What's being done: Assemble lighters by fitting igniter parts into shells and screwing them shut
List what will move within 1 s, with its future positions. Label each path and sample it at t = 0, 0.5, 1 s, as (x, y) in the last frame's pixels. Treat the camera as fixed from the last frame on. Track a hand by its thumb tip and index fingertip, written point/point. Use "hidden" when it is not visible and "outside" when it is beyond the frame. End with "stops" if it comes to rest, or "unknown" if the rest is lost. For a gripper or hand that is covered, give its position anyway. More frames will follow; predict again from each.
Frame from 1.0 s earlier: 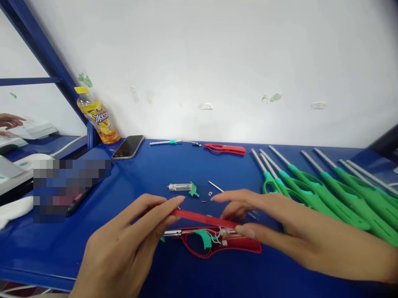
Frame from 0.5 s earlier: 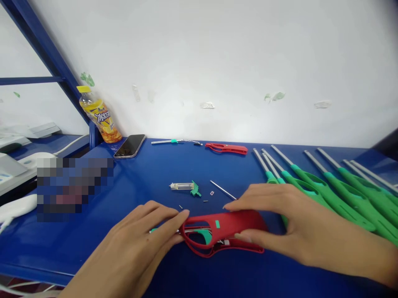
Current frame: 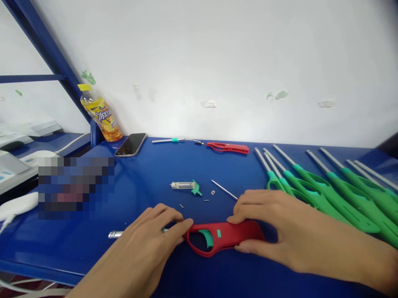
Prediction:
right hand: (236, 247)/(232, 230) (237, 248)/(235, 233) (238, 250)/(240, 238)

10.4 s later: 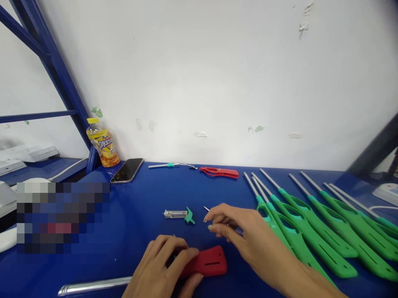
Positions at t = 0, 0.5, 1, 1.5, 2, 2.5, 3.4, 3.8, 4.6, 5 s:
small screw: hidden (213, 244) (212, 242) (211, 239) (209, 236) (203, 233) (213, 240) (214, 237) (216, 238) (217, 232)
right hand: (212, 224)/(205, 226) (214, 243)/(215, 251) (219, 241)/(217, 254) (217, 245)/(213, 254) (222, 233)/(213, 244) (230, 236)/(204, 231) (228, 236)/(216, 242) (224, 233)/(216, 234) (224, 233)/(217, 236) (225, 228)/(221, 237)

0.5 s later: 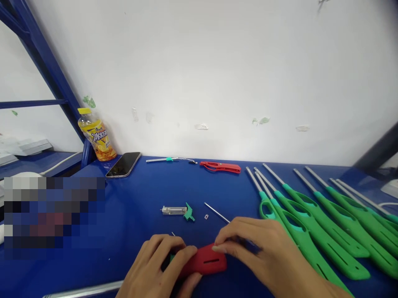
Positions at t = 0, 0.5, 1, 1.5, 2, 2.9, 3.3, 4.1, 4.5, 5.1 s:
red lighter shell cover: hidden (200, 261) (199, 258) (199, 257) (201, 262) (202, 263) (201, 263) (202, 263) (201, 262) (194, 253)
small screw: (215, 245) (213, 242) (212, 239) (211, 237) (204, 230) (215, 239) (216, 236) (218, 237) (219, 231) (214, 235)
right hand: (216, 243)/(217, 251) (220, 240)/(218, 254) (219, 244)/(214, 254) (224, 232)/(215, 244) (232, 234)/(205, 228) (230, 234)/(217, 239) (225, 231)/(217, 231) (226, 231)/(219, 234) (228, 225)/(223, 236) (221, 232)/(215, 239)

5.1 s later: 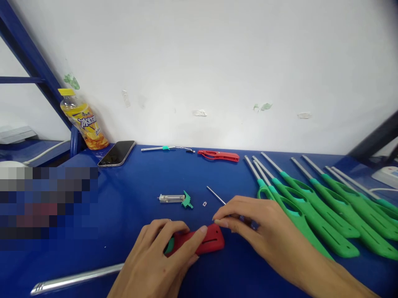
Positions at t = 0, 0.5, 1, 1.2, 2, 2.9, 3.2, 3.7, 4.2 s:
red lighter body with metal tube: (170, 247) (171, 248) (172, 248) (171, 247) (172, 252) stops
small screw: (214, 221) (213, 231) (215, 232) (215, 234) (215, 234) (214, 237) stops
purple-handled screwdriver: (225, 203) (225, 203) (225, 203) (227, 205) (253, 200) (244, 218) (244, 219) (243, 220) (238, 215)
left hand: (186, 249)/(205, 229) (175, 251)/(207, 234) (175, 249)/(206, 234) (176, 247)/(205, 236) (186, 253)/(209, 230) (182, 252)/(212, 238) stops
right hand: (220, 219)/(214, 225) (216, 225)/(216, 235) (218, 226)/(213, 239) (225, 205)/(225, 211) (241, 190)/(250, 194) (236, 208)/(242, 218) (237, 207)/(242, 217) (238, 211)/(245, 222) (232, 202)/(237, 216)

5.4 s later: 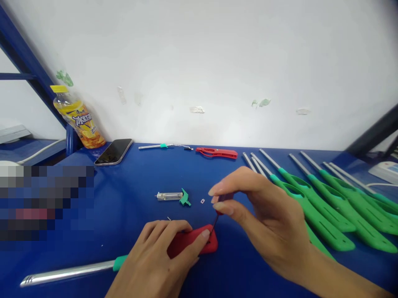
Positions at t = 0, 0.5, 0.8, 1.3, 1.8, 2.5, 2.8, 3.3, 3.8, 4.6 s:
right hand: (217, 203)/(211, 191) (217, 200)/(201, 177) (217, 204)/(198, 189) (223, 201)/(200, 181) (221, 206)/(208, 186) (216, 209)/(206, 183) (214, 214)/(205, 193) (227, 204)/(205, 179) (214, 212)/(207, 198) (219, 215)/(204, 211)

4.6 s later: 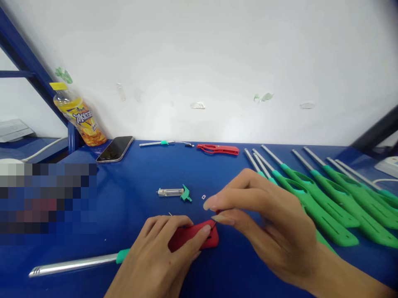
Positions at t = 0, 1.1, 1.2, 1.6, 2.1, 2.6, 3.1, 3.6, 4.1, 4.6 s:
purple-handled screwdriver: (220, 213) (220, 219) (219, 213) (221, 216) (223, 214) (223, 204) (223, 198) (229, 195) (223, 201) (225, 212)
right hand: (220, 211)/(204, 206) (217, 216)/(207, 204) (225, 207)/(203, 196) (221, 203)/(205, 208) (218, 205)/(214, 211) (223, 195)/(212, 187) (223, 189)/(214, 178) (230, 186)/(223, 171) (209, 187)/(207, 178) (213, 194)/(214, 191)

